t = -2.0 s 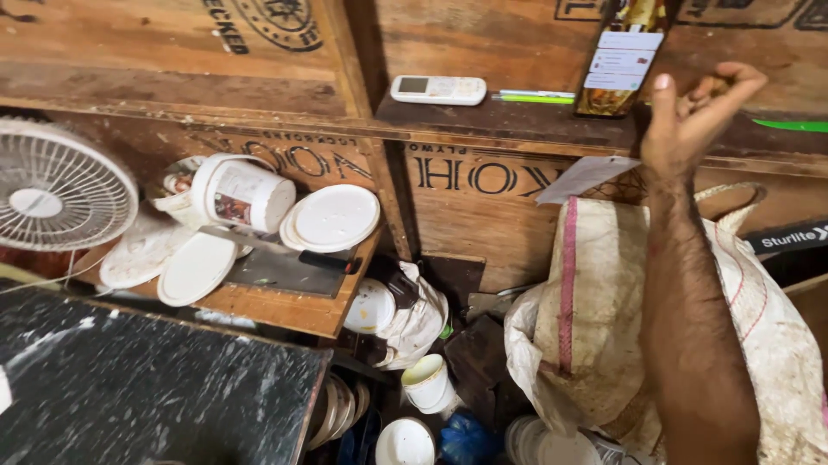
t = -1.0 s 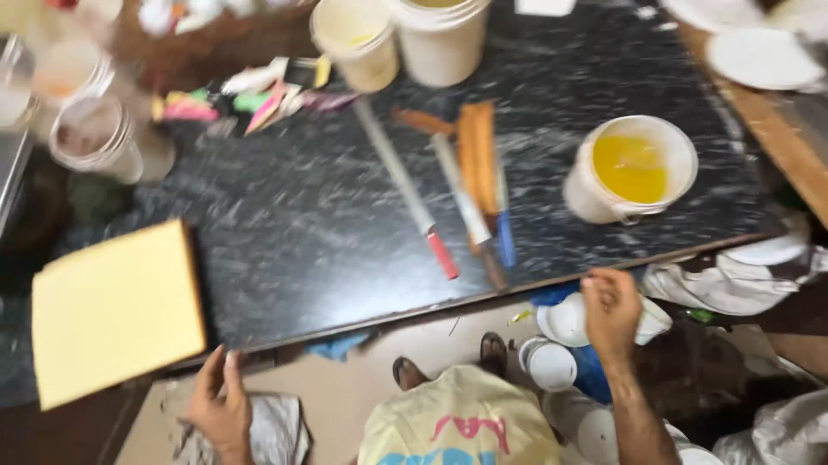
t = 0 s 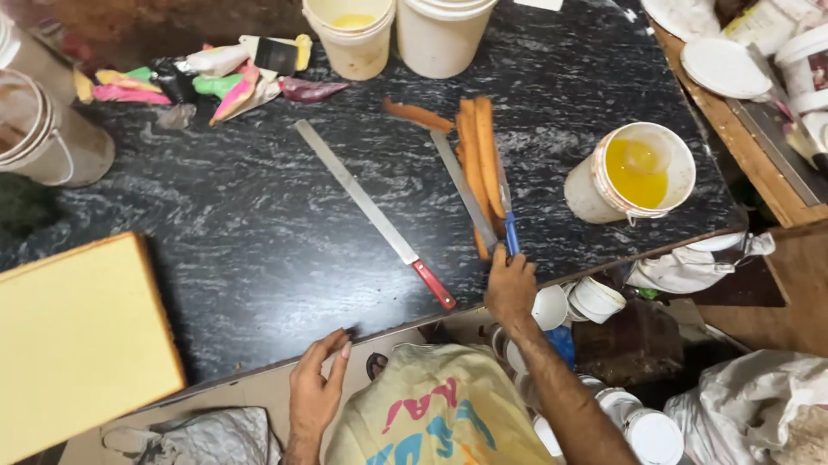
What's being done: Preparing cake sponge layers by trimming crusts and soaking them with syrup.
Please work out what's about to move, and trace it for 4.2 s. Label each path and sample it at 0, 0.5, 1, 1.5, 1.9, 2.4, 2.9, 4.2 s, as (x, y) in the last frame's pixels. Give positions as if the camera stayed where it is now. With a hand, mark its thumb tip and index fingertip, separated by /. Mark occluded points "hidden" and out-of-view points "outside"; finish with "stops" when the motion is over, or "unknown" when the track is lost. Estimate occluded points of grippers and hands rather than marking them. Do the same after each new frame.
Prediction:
long red-handled knife: (375, 214) (375, 214) (375, 214) (417, 257) (538, 231) (538, 231) (539, 231) (478, 193)
wooden-handled palette knife: (472, 207) (482, 212) (561, 191) stops
blue-handled palette knife: (505, 191) (505, 191) (505, 191) (505, 191) (505, 191) (521, 194) (529, 183) (529, 183)
bunch of brown cake crust strips: (480, 161) (480, 161) (480, 161) (480, 161) (480, 161) (474, 181) (382, 227) (371, 208)
left hand: (346, 349)/(341, 331) (381, 334)/(377, 315) (371, 342)/(364, 325) (366, 336)/(361, 324) (492, 207)/(467, 185) (473, 183)/(462, 174) (357, 240)/(356, 209) (328, 310)/(304, 297)
right hand: (487, 274)/(495, 249) (519, 290)/(519, 257) (471, 258)/(475, 244) (449, 301)/(439, 265) (535, 295)/(543, 279) (541, 252)/(559, 242) (562, 291)/(566, 283) (497, 225)/(490, 212)

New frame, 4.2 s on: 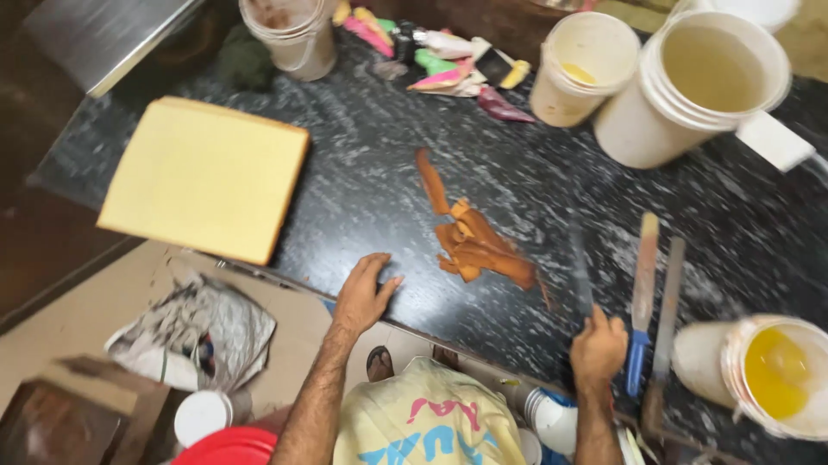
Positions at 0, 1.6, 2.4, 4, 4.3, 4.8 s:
long red-handled knife: (582, 278) hidden (497, 176) (384, 365) (388, 325) (396, 260)
bunch of brown cake crust strips: (481, 248) (481, 248) (481, 248) (312, 326) (239, 295) hidden
dark baking tray of cake scraps: hidden (199, 226) (188, 266) (291, 338) (207, 312) (196, 263)
left hand: (398, 279)/(387, 256) (233, 224)/(240, 225) (181, 323)/(194, 317) (266, 392)/(279, 377) (203, 356)/(212, 345) (188, 261)/(198, 259)
right hand: (582, 317)/(584, 302) (573, 279)/(577, 269) (505, 236)/(508, 222) (453, 387)/(414, 373) unknown

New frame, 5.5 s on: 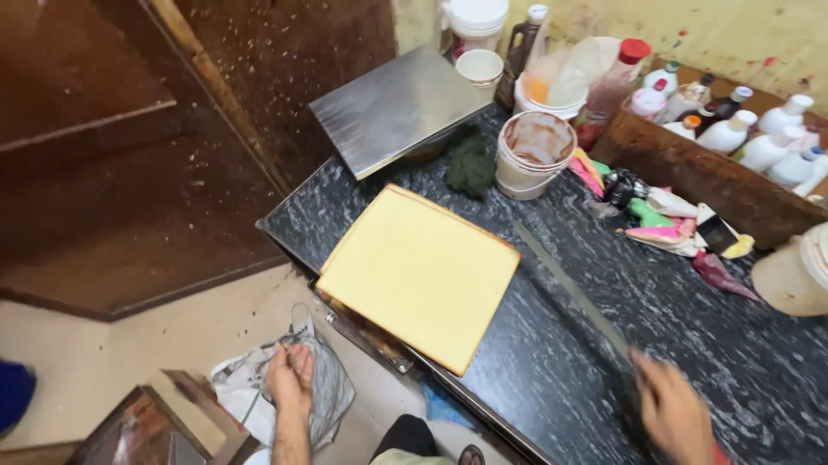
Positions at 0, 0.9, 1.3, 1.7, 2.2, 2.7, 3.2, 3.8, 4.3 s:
long red-handled knife: (598, 319) (549, 234) stops
rectangular metal sheet: (399, 108) (383, 97) (524, 187) (636, 428) (617, 463) (603, 393) (630, 395) stops
yellow sponge cake layer: (419, 276) (419, 276) (419, 276) (419, 276) (419, 276) (419, 276) (419, 276) (413, 263) (495, 316)
left hand: (279, 351)/(289, 345) (362, 148)/(355, 134) (389, 229)/(404, 207) outside/(703, 438) (627, 444)/(616, 375) (573, 461)/(587, 392) (446, 266)/(430, 240) (373, 206)/(362, 199) (438, 263)/(441, 248)
right hand: (639, 382)/(635, 354) (539, 384)/(541, 372) (647, 442)/(648, 391) outside outside (626, 439)/(663, 421) (604, 381)/(618, 378) (462, 271)/(461, 269) (575, 355)/(577, 339)

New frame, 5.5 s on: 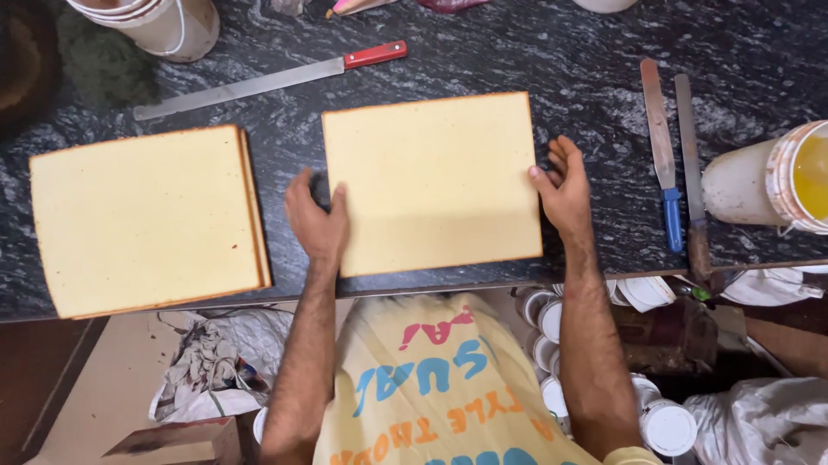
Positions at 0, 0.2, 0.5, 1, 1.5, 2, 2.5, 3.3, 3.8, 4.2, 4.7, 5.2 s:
left hand: (342, 190)/(314, 177) (366, 211)/(319, 176) (377, 267)/(324, 206) (394, 271)/(337, 220) (392, 246)/(332, 195) (443, 101)/(422, 97) (446, 114)/(422, 95) (388, 132)/(354, 105) (414, 113)/(394, 102) (479, 132)/(464, 108) (363, 216)/(322, 173) (380, 271)/(329, 222)
right hand: (525, 174)/(548, 146) (502, 189)/(527, 147) (489, 266)/(522, 190) (492, 255)/(536, 199) (478, 262)/(522, 202) (428, 272)/(430, 221) (446, 213)/(461, 174) (506, 112)/(513, 85) (452, 115)/(453, 97) (541, 123)/(553, 96) (539, 130)/(549, 105) (506, 207)/(536, 168)

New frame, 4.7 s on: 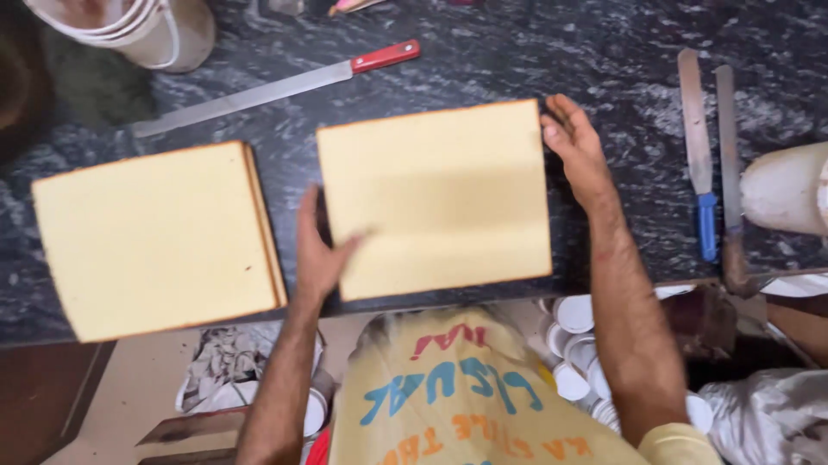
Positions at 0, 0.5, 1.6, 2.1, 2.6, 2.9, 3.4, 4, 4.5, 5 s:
yellow sponge cake layer: (437, 198) (433, 185) (430, 171) (415, 178) (422, 173) (443, 168) stops
white bucket of yellow syrup: (789, 190) (789, 190) (789, 190) (789, 190) (789, 190) (789, 190) (789, 190) (789, 190) (789, 190) outside
left hand: (360, 230)/(312, 185) (381, 283)/(324, 237) (378, 272)/(322, 224) (348, 201)/(295, 165) (384, 158)/(330, 125) (427, 169)/(394, 123) (498, 268)/(498, 206) (539, 260)/(544, 200) (560, 244)/(542, 184) (561, 249)/(549, 183)
right hand: (553, 125)/(564, 93) (514, 212)/(549, 169) (416, 195)/(437, 142) (398, 161)/(420, 102) (432, 137)/(441, 86) (448, 141)/(481, 82) (636, 183)/(622, 166) (649, 238)/(655, 216) outside outside

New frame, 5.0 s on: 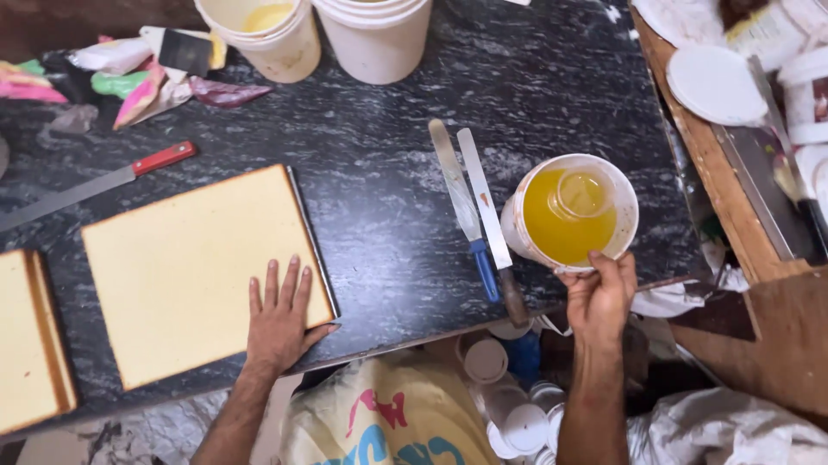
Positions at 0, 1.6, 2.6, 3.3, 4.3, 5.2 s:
blue-handled palette knife: (466, 211) (480, 254) (127, 238) outside (549, 286) (506, 188)
white bucket of yellow syrup: (571, 213) (446, 183) stops
small clear plastic cup: (582, 194) (424, 214) (424, 214) (424, 214) (424, 214) (387, 167)
left hand: (335, 328)/(306, 267) (348, 332)/(318, 268) outside outside (320, 253)/(315, 244) (376, 168)/(368, 171)
right hand: (595, 253)/(602, 237) (490, 261)/(493, 245) (168, 282)/(176, 274) outside (617, 341)/(624, 304) (495, 195)/(493, 190)

